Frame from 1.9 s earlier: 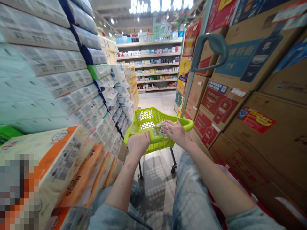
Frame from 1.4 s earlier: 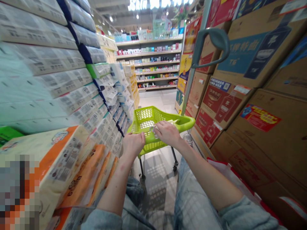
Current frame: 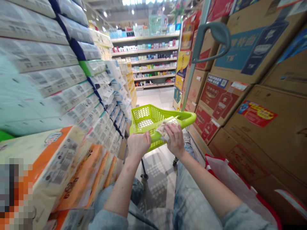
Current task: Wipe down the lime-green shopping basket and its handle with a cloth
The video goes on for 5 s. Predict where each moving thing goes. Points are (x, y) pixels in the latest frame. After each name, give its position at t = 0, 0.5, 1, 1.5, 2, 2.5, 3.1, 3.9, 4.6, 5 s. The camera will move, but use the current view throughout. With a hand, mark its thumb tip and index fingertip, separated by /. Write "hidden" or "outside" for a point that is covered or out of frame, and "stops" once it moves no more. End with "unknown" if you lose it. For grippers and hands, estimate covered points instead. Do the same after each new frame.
white crumpled cloth: (165, 131) (173, 122) (165, 123) (159, 123) (155, 127) (159, 125) (159, 128) (151, 135) (150, 137) (155, 142)
left hand: (148, 132)/(144, 140) (149, 132)/(145, 140) (152, 131)/(147, 140) (151, 133)/(147, 142) (149, 133)/(146, 141) (151, 132)/(148, 140) (147, 132)/(149, 139) (142, 131)/(148, 132) (143, 132)/(149, 132) (142, 132)/(148, 130)
right hand: (167, 137)/(165, 127) (176, 128)/(173, 121) (165, 120)/(166, 123) (158, 120)/(162, 124) (153, 123)/(158, 128) (159, 122)/(163, 125) (157, 126)/(160, 128) (151, 133)/(155, 136) (151, 136)/(154, 137) (153, 142)/(151, 137)

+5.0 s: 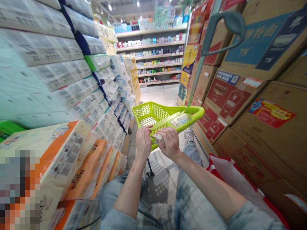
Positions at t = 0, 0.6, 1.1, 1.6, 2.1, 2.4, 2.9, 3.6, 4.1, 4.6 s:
white crumpled cloth: (159, 139) (158, 135) (167, 133) (161, 134) (163, 136) (161, 135) (163, 137) (164, 138) (164, 136) (167, 135)
left hand: (146, 129)/(152, 127) (150, 131)/(155, 127) (153, 133)/(158, 130) (153, 133)/(157, 132) (153, 134)/(158, 133) (154, 134)/(159, 132) (154, 135)/(158, 131) (151, 133)/(156, 130) (152, 133)/(157, 131) (156, 135)/(159, 132)
right hand: (157, 139)/(156, 134) (157, 132)/(161, 136) (165, 131)/(169, 135) (162, 132)/(164, 136) (164, 137)/(163, 136) (162, 132)/(165, 137) (162, 139)/(162, 136) (163, 134)/(168, 138) (164, 135)/(167, 137) (166, 135)/(169, 136)

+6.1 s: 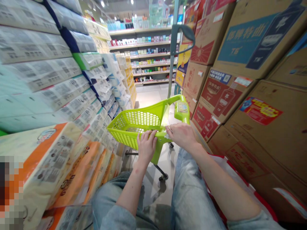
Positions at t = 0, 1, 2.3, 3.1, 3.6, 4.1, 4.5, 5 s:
white crumpled cloth: (167, 132) (163, 131) (165, 130) (169, 130) (164, 131) (165, 129) (166, 124) (167, 123)
left hand: (156, 138)/(157, 131) (159, 138)/(159, 131) (157, 137)/(161, 130) (156, 139)/(160, 131) (157, 140)/(160, 132) (161, 137)/(162, 133) (161, 134)/(162, 135) (162, 131)/(162, 137)
right hand: (167, 127)/(172, 132) (164, 130)/(165, 132) (170, 138)/(165, 131) (169, 125)/(173, 129) (164, 129)/(168, 132) (163, 123)/(167, 129) (166, 121)/(166, 121) (163, 123)/(166, 116)

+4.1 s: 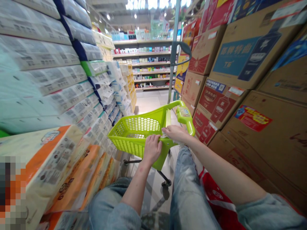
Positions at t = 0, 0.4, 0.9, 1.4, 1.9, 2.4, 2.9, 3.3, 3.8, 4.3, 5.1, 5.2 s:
white crumpled cloth: (165, 133) (165, 128) (166, 127) (166, 132) (165, 127) (165, 117) (164, 116) (164, 122) (164, 129) (171, 131) (165, 134) (165, 134)
left hand: (160, 141)/(161, 137) (161, 138)/(162, 139) (162, 135)/(161, 141) (161, 137)/(160, 142) (160, 136)/(160, 141) (159, 138)/(159, 143) (160, 137)/(160, 142) (160, 137)/(160, 141) (161, 136)/(160, 140) (161, 135)/(161, 138) (157, 137)/(155, 137) (158, 137)/(155, 136)
right hand: (163, 127)/(167, 133) (166, 126)/(165, 126) (162, 127)/(166, 121) (169, 131)/(166, 128) (168, 124)/(167, 122) (166, 114)/(166, 113) (165, 112)/(165, 112) (166, 119)/(165, 119) (164, 131)/(164, 128) (170, 132)/(166, 130) (165, 136)/(162, 130) (165, 137)/(161, 130)

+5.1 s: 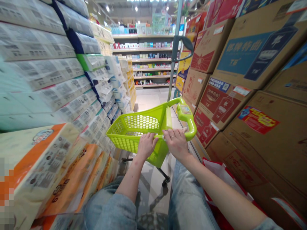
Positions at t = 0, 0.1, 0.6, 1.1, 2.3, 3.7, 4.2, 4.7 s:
lime-green shopping cart: (150, 130) (150, 130) (152, 130) (154, 131) (155, 131) stops
white crumpled cloth: (166, 135) (166, 135) (169, 133) (194, 129) (174, 136) (175, 148) (173, 155) (173, 155)
left hand: (157, 138)/(155, 137) (158, 138)/(155, 136) (163, 138)/(160, 138) (161, 138)/(162, 137) (157, 140)/(158, 140) stops
right hand: (166, 137)/(164, 131) (166, 139)/(162, 131) (167, 138)/(164, 131) (187, 135)/(184, 127) (176, 142)/(169, 134) (176, 151)/(171, 148) (178, 159)/(170, 154) (175, 160)/(169, 155)

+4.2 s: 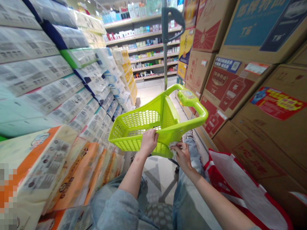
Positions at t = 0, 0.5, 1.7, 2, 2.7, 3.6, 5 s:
white crumpled cloth: (174, 149) (174, 149) (170, 141) (171, 140) (165, 133) (164, 132) (165, 135)
left hand: (157, 134)/(157, 134) (157, 134)/(157, 134) (158, 135)/(158, 137) (159, 136)/(159, 137) (158, 136)/(158, 137) (153, 136)/(150, 136) (154, 139)/(152, 140)
right hand: (180, 153)/(171, 149) (176, 154)/(170, 149) (174, 143)/(170, 137) (175, 141)/(170, 135) (168, 134)/(164, 129) (167, 134)/(163, 129) (170, 138)/(164, 131)

